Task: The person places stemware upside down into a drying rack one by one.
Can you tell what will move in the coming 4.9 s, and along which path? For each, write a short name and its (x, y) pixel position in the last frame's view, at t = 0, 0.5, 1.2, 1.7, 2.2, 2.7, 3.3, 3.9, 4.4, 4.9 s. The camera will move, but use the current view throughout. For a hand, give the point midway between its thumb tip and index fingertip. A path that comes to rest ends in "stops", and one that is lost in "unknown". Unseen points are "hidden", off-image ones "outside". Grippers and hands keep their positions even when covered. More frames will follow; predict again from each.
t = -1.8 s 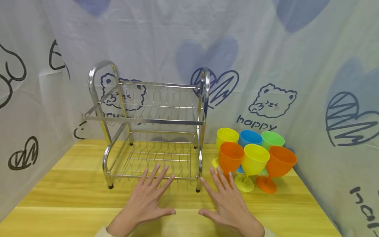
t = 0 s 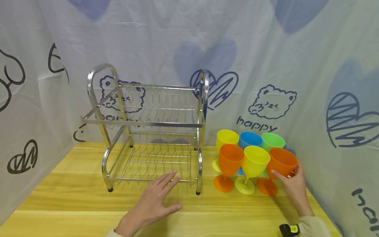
orange plastic goblet: (280, 167) (291, 168) (267, 168) (235, 171) (217, 185) (216, 187) (214, 175) (210, 166) (214, 168) (216, 168)
left hand: (181, 186) (177, 180) (179, 172) (197, 174) (204, 179) (203, 183) (194, 171) (187, 163) (190, 164) (184, 163)
right hand: (277, 161) (287, 165) (265, 162) (232, 168) (210, 181) (208, 184) (217, 179) (221, 169) (217, 163) (219, 162)

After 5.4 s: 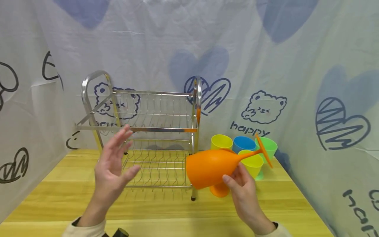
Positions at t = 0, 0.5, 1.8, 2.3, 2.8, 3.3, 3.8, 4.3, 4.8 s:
orange plastic goblet: (218, 167) (224, 165) (197, 120) (167, 101) (142, 88) (122, 90) (118, 98) (116, 105) (118, 105)
left hand: (136, 146) (88, 109) (94, 112) stops
right hand: (222, 161) (227, 159) (201, 116) (172, 95) (148, 86) (127, 90) (124, 97) (120, 104) (123, 107)

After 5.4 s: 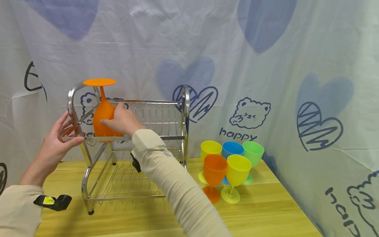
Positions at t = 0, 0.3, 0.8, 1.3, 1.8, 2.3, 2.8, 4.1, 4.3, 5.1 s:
left hand: (81, 123) (80, 123) (78, 124) (75, 129) (88, 138) (108, 153) (136, 170) (156, 181) (154, 180) (173, 187)
right hand: (113, 114) (112, 114) (107, 107) (139, 101) (184, 109) (217, 132) (233, 148) (238, 168) (239, 169) (229, 169)

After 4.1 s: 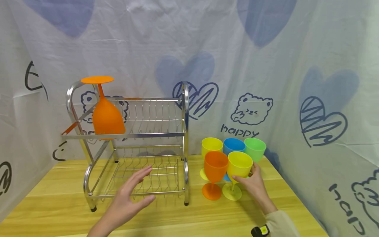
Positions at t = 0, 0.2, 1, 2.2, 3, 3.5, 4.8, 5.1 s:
yellow plastic goblet: (239, 169) (240, 171) (231, 171) (203, 195) (203, 188) (195, 173) (201, 176) (207, 174)
left hand: (156, 179) (154, 178) (173, 184) (195, 187) (188, 183) (174, 170) (168, 170) (129, 153)
right hand: (239, 166) (240, 167) (230, 166) (199, 191) (202, 188) (204, 180) (204, 167) (209, 166)

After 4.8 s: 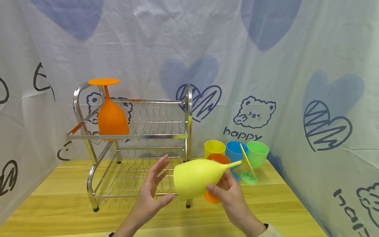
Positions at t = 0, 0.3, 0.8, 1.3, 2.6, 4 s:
yellow plastic goblet: (205, 176) (211, 174) (217, 169) (219, 161) (166, 95) (141, 114)
left hand: (170, 171) (133, 153) (76, 122) (85, 124) stops
right hand: (207, 169) (211, 168) (218, 162) (219, 154) (168, 92) (141, 111)

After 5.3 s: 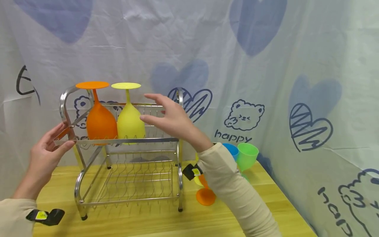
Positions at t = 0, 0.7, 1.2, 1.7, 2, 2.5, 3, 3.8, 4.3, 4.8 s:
orange plastic goblet: (205, 186) (205, 186) (205, 186) (205, 186) (207, 175) (207, 175) (206, 177) (200, 184) (197, 193) (198, 194)
left hand: (73, 131) (60, 136) (78, 154) (118, 176) (132, 181) (141, 184) (145, 183) (169, 180) (183, 183) (188, 188)
right hand: (144, 107) (198, 118) (214, 141) (214, 159) (212, 165) (209, 172) (209, 172) (200, 181) (194, 188) (192, 191)

